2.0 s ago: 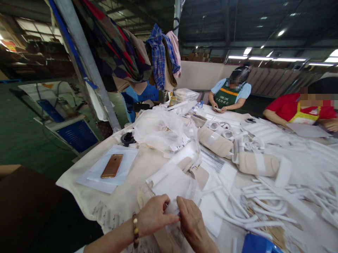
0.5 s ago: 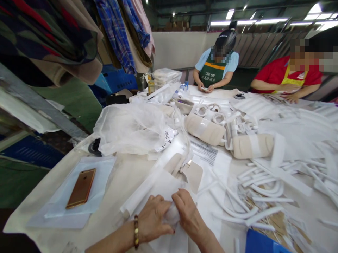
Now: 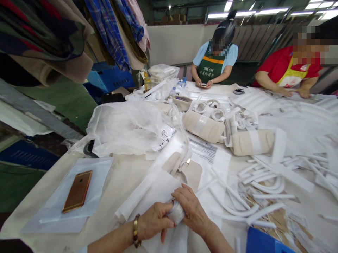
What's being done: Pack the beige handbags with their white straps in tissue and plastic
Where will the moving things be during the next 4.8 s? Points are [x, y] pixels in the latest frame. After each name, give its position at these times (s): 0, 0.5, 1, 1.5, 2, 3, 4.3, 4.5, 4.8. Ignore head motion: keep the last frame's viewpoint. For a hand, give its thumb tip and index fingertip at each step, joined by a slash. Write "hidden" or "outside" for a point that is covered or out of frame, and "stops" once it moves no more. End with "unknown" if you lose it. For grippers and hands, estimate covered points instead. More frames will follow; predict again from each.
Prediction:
beige handbag with white wrapping: [164, 195] [165, 196] [165, 203] [164, 208] [164, 211] [164, 210] [164, 211] stops
white foam strip: hidden [182, 226] [180, 238] [188, 238] [193, 242] [195, 243] [192, 235] [190, 233] [191, 231]
left hand: [176, 228]/[173, 224] [177, 210]/[174, 213] [180, 214]/[174, 221] [183, 224]/[177, 228] [186, 252]/[185, 229] [181, 237]/[177, 241] outside [166, 249]/outside [182, 250]/[179, 248]
right hand: [180, 207]/[171, 199] [192, 205]/[191, 201] [176, 250]/[176, 250] outside/[181, 239] [186, 244]/[181, 245] outside/[187, 244] [189, 243]/[186, 234] stops

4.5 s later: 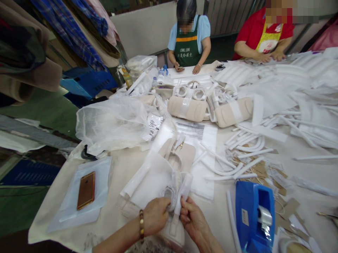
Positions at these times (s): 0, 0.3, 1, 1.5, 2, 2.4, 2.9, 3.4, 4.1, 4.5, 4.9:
beige handbag with white wrapping: [161, 184] [160, 185] [162, 190] [164, 189] [165, 193] [163, 190] [160, 192] [160, 188] [160, 185] stops
small brown cardboard piece: hidden hidden hidden hidden [295, 215] [291, 207] [308, 220] [191, 218] hidden hidden hidden
left hand: [167, 210]/[170, 213] [179, 207]/[177, 207] [178, 205]/[177, 208] [179, 205]/[177, 208] [180, 207]/[177, 213] [180, 206]/[178, 214] [179, 207]/[177, 216] [179, 208]/[177, 215] [176, 212]/[169, 199] [179, 213]/[175, 202] [181, 211]/[178, 209]
right hand: [181, 199]/[181, 196] [181, 199]/[180, 196] [182, 207]/[185, 205] outside [278, 219]/[280, 223] [285, 217]/[291, 228] [298, 232]/[293, 235] [188, 215]/[188, 220] [178, 201]/[179, 208] [180, 206]/[176, 206] [177, 205]/[173, 201]

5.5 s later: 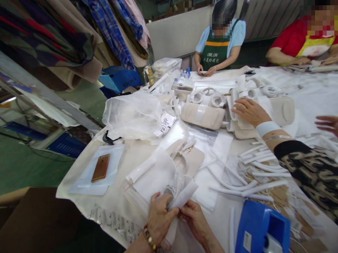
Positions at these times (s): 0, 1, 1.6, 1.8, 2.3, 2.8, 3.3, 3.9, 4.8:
left hand: [175, 208]/[175, 205] [172, 209]/[179, 204] [175, 213]/[181, 205] [176, 214]/[181, 206] [176, 206]/[172, 207] [172, 204]/[173, 206] [172, 206]/[176, 206] [173, 202]/[174, 207] [174, 206]/[177, 208]
right hand: [181, 209]/[178, 204] [179, 205]/[181, 210] [185, 208]/[181, 207] [180, 211]/[180, 210] [179, 208]/[180, 210] [178, 206]/[178, 208] [177, 209]/[180, 212] stops

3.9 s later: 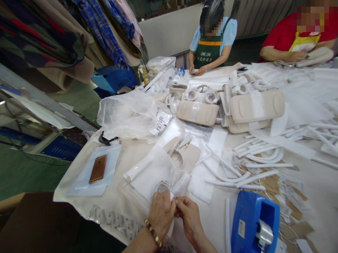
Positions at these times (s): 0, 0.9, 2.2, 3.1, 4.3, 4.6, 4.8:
left hand: [170, 197]/[172, 201] [171, 201]/[174, 203] [171, 207]/[174, 195] [171, 201]/[173, 204] stops
right hand: [175, 200]/[176, 205] [175, 201]/[177, 206] [176, 203]/[176, 205] [176, 204]/[175, 205] outside outside [175, 215]/[177, 220]

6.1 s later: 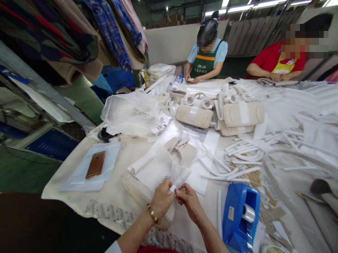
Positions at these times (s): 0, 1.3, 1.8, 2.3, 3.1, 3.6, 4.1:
beige handbag with white wrapping: [160, 171] [157, 161] [150, 149] [158, 152] stops
bag strap in clear plastic sleeve: hidden [173, 132] [167, 131] [173, 137] [167, 128] [165, 101] [138, 96]
left hand: [172, 192]/[173, 190] [147, 176]/[152, 166] [159, 136]/[160, 138] [177, 131]/[175, 134] [164, 128]/[166, 130] [159, 100]/[163, 107] [132, 91]/[149, 99]
right hand: [176, 190]/[179, 192] [172, 144]/[171, 148] [162, 142]/[165, 145] unknown

